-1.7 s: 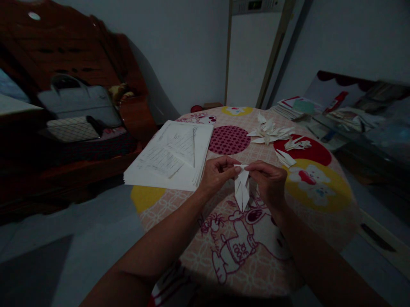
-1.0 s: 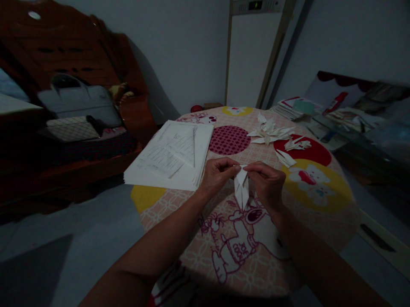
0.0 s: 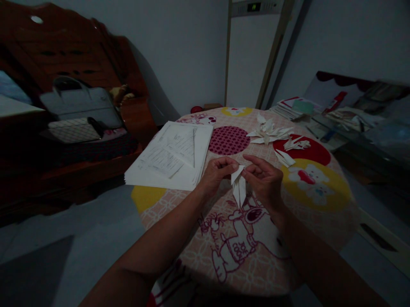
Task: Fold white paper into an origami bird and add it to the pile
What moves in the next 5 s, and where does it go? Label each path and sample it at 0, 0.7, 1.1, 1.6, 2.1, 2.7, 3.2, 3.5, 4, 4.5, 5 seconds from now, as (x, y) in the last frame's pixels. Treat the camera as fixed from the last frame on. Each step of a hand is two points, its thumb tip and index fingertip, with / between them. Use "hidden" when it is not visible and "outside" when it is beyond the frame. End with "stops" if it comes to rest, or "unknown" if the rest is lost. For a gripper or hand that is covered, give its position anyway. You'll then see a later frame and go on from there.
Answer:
left hand: (241, 166)/(237, 168) (243, 168)/(238, 171) (244, 171)/(241, 172) (238, 162)/(242, 166) (238, 166)/(231, 172) (242, 170)/(231, 175) (242, 168)/(232, 175) (241, 167)/(233, 175) (244, 172)/(238, 177) (244, 172)/(238, 181) (246, 174)/(239, 180)
right hand: (243, 172)/(243, 156) (245, 166)/(243, 171) (243, 169)/(244, 176) (244, 169)/(247, 177) (240, 170)/(243, 178) (240, 171)/(243, 179) (241, 170)/(244, 177) stops

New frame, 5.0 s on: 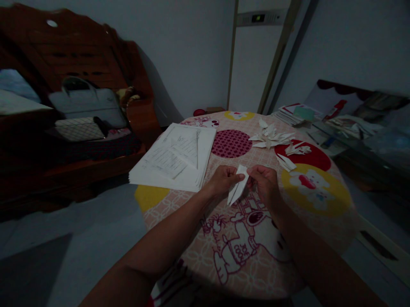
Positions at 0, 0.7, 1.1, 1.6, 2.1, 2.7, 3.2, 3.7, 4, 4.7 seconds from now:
white folded paper origami bird: (238, 186) (235, 184) (234, 184) (234, 186) (245, 173) (246, 171) (245, 171) (244, 166) (242, 166) (230, 161)
left hand: (249, 176)/(242, 182) (237, 169)/(235, 175) (235, 168)/(232, 174) (234, 169)/(231, 177) (237, 165)/(236, 165) (240, 172)/(239, 169) (241, 172)/(237, 168) (240, 171)/(237, 166) (247, 175)/(243, 166) (238, 170)/(233, 169)
right hand: (247, 169)/(249, 179) (245, 171)/(246, 172) (242, 176)/(241, 172) (240, 177)/(239, 171) (246, 171)/(248, 168) (246, 172)/(247, 169) (244, 171)/(247, 171) (245, 172)/(245, 174) (247, 173)/(246, 179) (243, 174)/(237, 173)

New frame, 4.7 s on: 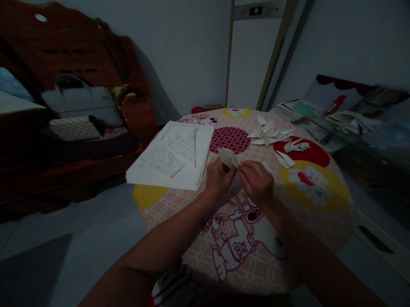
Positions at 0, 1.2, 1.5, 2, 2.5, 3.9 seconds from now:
white folded paper origami bird: (229, 159) (252, 165) (252, 166) (251, 169) (247, 174) (240, 163)
left hand: (236, 168)/(232, 166) (242, 174)/(243, 164) (242, 174)/(245, 164) (241, 174)/(245, 165) (238, 173)/(239, 170) (241, 173)/(240, 171)
right hand: (242, 172)/(236, 170) (241, 174)/(244, 168) (242, 174)/(244, 168) (241, 174)/(245, 167) (241, 175)/(245, 171) (243, 170)/(243, 176)

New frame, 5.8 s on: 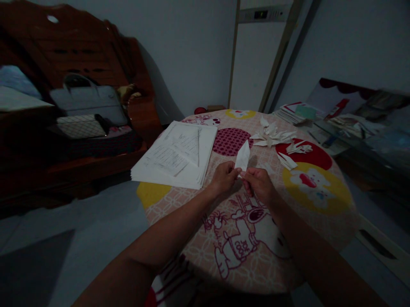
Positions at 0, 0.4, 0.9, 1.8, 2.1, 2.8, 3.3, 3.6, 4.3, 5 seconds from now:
right hand: (240, 172)/(244, 181) (239, 176)/(242, 183) (238, 178)/(241, 184) (239, 178)/(240, 184) (238, 177)/(240, 182) (249, 167)/(252, 158) (245, 173)/(248, 171) (245, 173)/(244, 172) (247, 171)/(243, 170) (252, 169)/(244, 164)

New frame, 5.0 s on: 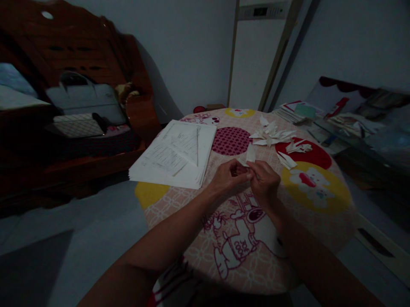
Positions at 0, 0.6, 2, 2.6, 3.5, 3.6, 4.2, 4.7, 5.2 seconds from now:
white folded paper origami bird: (249, 157) (238, 163) (240, 163) (240, 162) (239, 160) (239, 160) (239, 160) (241, 162) (244, 161)
left hand: (251, 173)/(244, 173) (240, 160)/(237, 170) (234, 155)/(235, 162) (224, 152)/(228, 159) (221, 150)/(224, 155) (221, 150)/(224, 154) (222, 149)/(226, 154) (223, 157)/(225, 158) (223, 155)/(225, 160)
right hand: (251, 168)/(244, 164) (241, 168)/(246, 164) (251, 164)/(252, 165) (253, 163)/(251, 163) (255, 160)/(253, 160) (256, 160)/(253, 160) (254, 161)/(254, 160) (256, 162)/(255, 161) (260, 163)/(259, 161)

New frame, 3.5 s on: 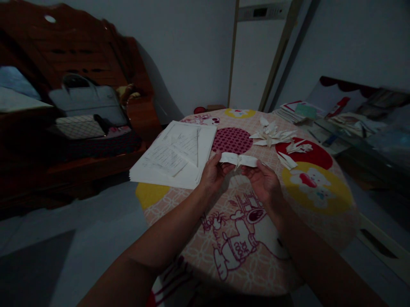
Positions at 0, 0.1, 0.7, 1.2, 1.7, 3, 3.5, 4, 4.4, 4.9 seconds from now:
white folded paper origami bird: (238, 160) (238, 160) (238, 160) (241, 162) (243, 162) (250, 160) (252, 165) (251, 167) stops
left hand: (221, 151)/(224, 155) (221, 150)/(224, 155) (222, 150)/(225, 155) (223, 157)/(225, 159) (223, 156)/(225, 161) (241, 168)/(239, 159) (245, 173)/(242, 166) (241, 171)/(240, 167) (241, 171)/(241, 165) (245, 172)/(243, 170)
right hand: (255, 161)/(253, 160) (256, 161)/(253, 160) (254, 161)/(254, 161) (256, 162)/(255, 161) (260, 163)/(259, 161) (263, 160)/(259, 164) stops

